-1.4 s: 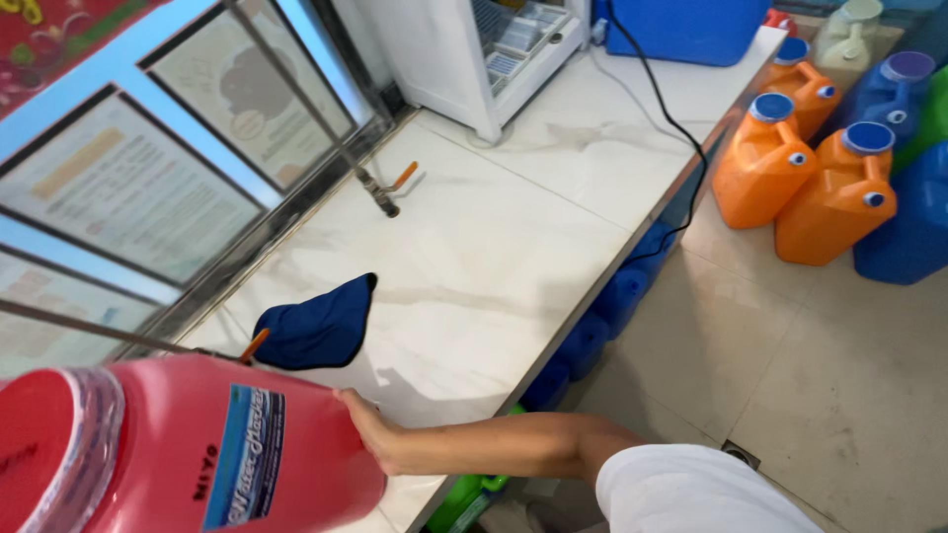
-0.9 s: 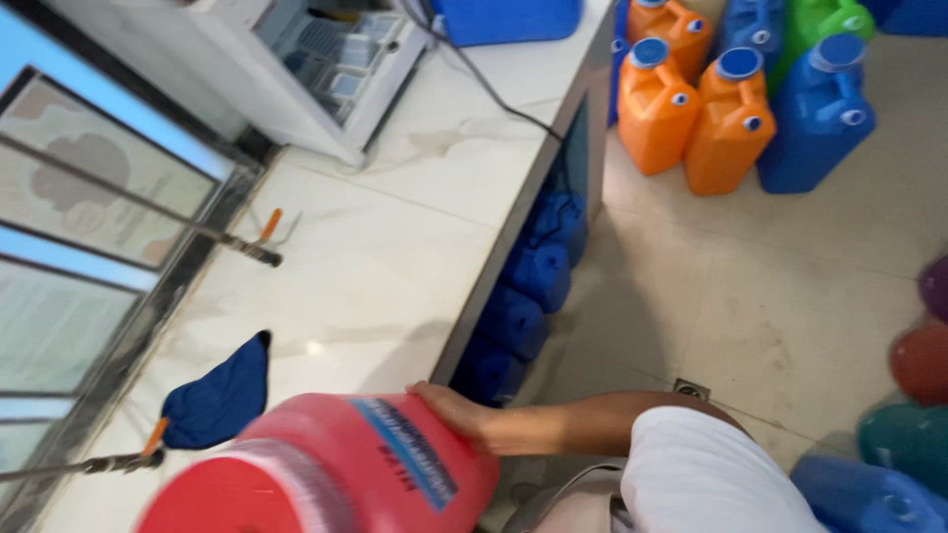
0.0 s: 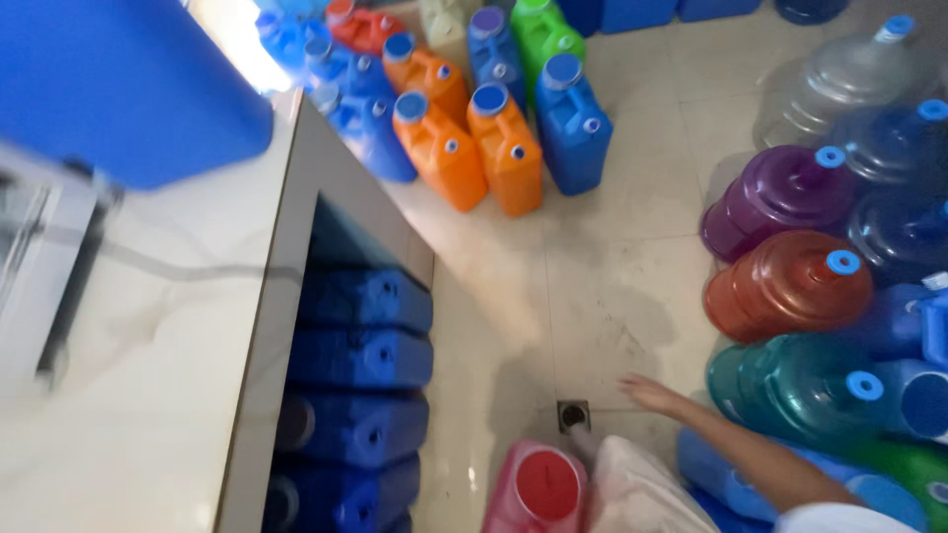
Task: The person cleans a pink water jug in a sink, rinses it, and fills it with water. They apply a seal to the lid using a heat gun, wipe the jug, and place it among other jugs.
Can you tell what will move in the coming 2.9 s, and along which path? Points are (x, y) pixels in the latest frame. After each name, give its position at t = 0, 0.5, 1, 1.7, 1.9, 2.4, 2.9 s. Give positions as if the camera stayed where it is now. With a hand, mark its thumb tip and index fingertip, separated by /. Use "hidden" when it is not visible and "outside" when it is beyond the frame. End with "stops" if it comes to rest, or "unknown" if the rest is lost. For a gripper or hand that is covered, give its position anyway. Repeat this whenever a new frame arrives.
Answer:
pink water jug with red lid: (536, 492) (549, 395) (614, 232) (620, 60) (610, 42) (618, 36) (618, 36)
blue water jug with blue lid: (572, 127) (572, 127) (572, 127) (572, 127) (572, 127) (570, 137) (584, 152)
left hand: (483, 456)/(480, 469) (548, 347)/(547, 361) (629, 218)/(624, 232) (624, 37)/(617, 59) (621, 20)/(608, 36) (571, 134)/(550, 141) (595, 166)/(591, 169)
right hand: (605, 381)/(604, 374) (715, 334)/(715, 343) (617, 269)/(629, 235) (613, 81)/(632, 40) (604, 65)/(622, 23) (618, 77)/(631, 65) (572, 139)/(573, 156)

